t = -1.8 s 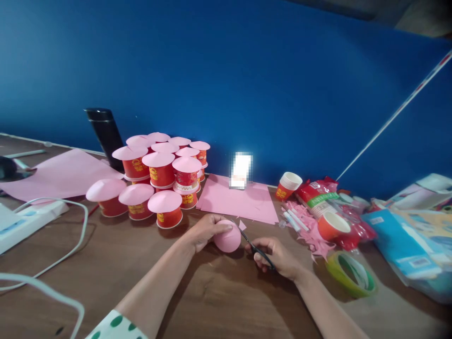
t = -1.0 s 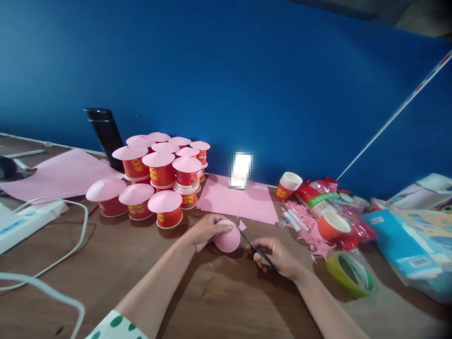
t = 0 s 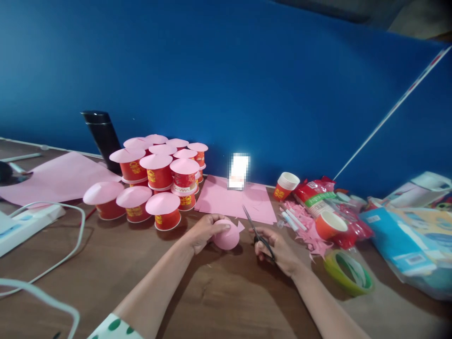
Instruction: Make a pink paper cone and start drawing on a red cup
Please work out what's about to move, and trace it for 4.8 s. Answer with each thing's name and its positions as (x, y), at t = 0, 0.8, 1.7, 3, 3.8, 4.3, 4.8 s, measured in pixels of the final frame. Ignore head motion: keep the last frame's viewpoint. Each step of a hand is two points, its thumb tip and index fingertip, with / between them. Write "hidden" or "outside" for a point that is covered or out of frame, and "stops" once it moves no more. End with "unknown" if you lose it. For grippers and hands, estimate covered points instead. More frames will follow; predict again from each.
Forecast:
pink paper cone: (227, 235) (225, 215) (239, 233) (221, 201) (211, 203) stops
black-handled scissors: (258, 235) (271, 259) hidden (283, 259) stops
left hand: (232, 226)/(231, 225) (222, 212)/(219, 209) (234, 230)/(233, 217) (218, 211)/(222, 212) (220, 214)/(224, 214) (222, 213)/(226, 215) (224, 213)/(227, 216)
right hand: (255, 243)/(251, 234) (281, 275)/(271, 249) (249, 235)/(248, 226) (220, 202)/(223, 195) (299, 240)/(296, 230) unknown

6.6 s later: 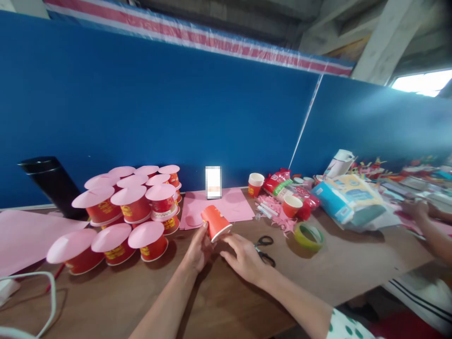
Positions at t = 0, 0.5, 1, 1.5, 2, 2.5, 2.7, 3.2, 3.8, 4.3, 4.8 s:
red paper cup: (216, 223) (211, 227) stops
white marker pen: (268, 209) (268, 209) (268, 209) (268, 209) (268, 209) (268, 209) (268, 209) (268, 209) (260, 215) (260, 213) (261, 217)
left hand: (209, 223)/(215, 220) (202, 223)/(214, 218) stops
right hand: (225, 252)/(219, 241) (261, 254)/(256, 249) (270, 251)/(263, 249) (270, 247)/(264, 245) (271, 247)/(267, 246) (268, 230)/(265, 228) (267, 214)/(265, 212) (259, 203)/(261, 202) (261, 205)/(259, 203) (262, 222)/(261, 220) (263, 222)/(262, 220)

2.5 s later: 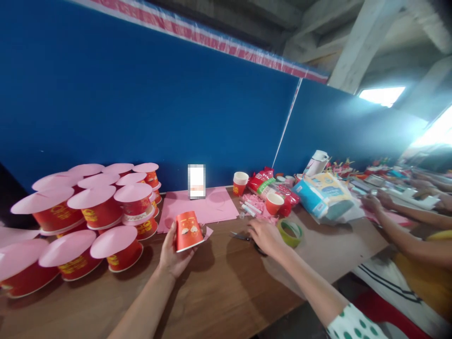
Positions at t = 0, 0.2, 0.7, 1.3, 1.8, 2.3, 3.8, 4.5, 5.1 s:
white marker pen: (251, 207) (251, 207) (251, 207) (242, 214) (242, 213) (243, 216) (243, 211) (220, 236) (220, 252)
left hand: (179, 223)/(193, 218) (179, 223)/(193, 218) (179, 223)/(193, 219) (180, 222)/(194, 219) (181, 223)/(195, 221) (182, 223)/(195, 221) (182, 223)/(195, 221) (173, 223)/(183, 221) (170, 225)/(189, 223)
right hand: (250, 228)/(248, 227) (250, 213)/(248, 210) (243, 201)/(245, 201) (245, 204)/(243, 201) (244, 220)/(244, 219) (246, 221)/(245, 219) (248, 212)/(245, 199) (221, 232)/(216, 229) (218, 254)/(207, 245)

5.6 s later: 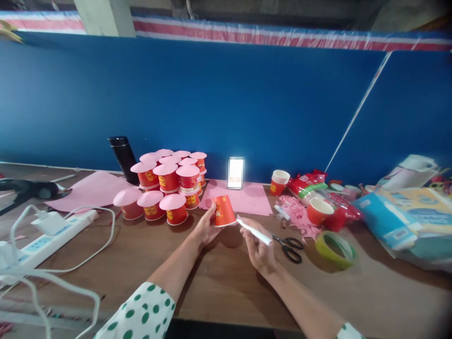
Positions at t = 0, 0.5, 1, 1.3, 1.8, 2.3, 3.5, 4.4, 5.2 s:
red paper cup: (224, 211) (223, 214) (225, 216) (226, 215) (225, 214) (228, 214) (230, 216) stops
white marker pen: (254, 232) (254, 232) (247, 234) (247, 234) (246, 235) (248, 233) (247, 233) (246, 234) (244, 236)
left hand: (217, 204)/(226, 205) (216, 204)/(229, 209) (216, 202)/(231, 208) (219, 203)/(230, 209) (219, 204)/(231, 210) (224, 207)/(233, 210) stops
right hand: (247, 232)/(240, 223) (246, 231)/(243, 227) (241, 234)/(237, 228) (242, 235)/(236, 228) (241, 236)/(237, 226) (243, 234)/(238, 227) (242, 234)/(236, 228) (241, 233)/(235, 229) (239, 236)/(235, 235)

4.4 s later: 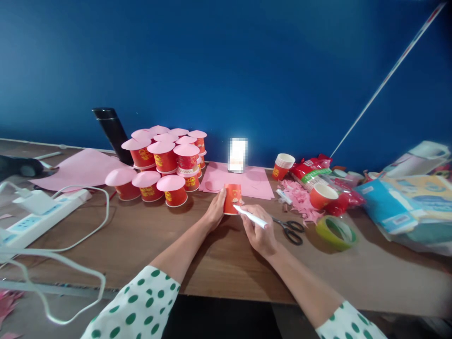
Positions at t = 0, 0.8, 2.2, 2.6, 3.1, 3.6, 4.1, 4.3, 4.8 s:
white marker pen: (251, 217) (248, 219) (254, 216) (252, 215) (254, 214) stops
right hand: (245, 216)/(239, 211) (243, 218)/(239, 217) (247, 216)/(242, 212) (246, 215)/(240, 210) (248, 213)/(242, 209) stops

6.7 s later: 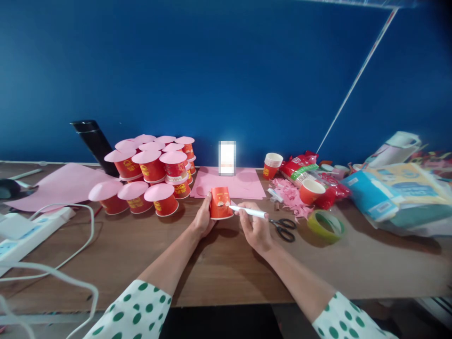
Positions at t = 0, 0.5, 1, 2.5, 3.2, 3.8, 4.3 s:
white marker pen: (248, 211) (248, 211) (248, 212) (236, 211) stops
right hand: (242, 211)/(237, 211) (243, 211)/(237, 211) (242, 211)/(238, 218) (234, 209)/(231, 200) stops

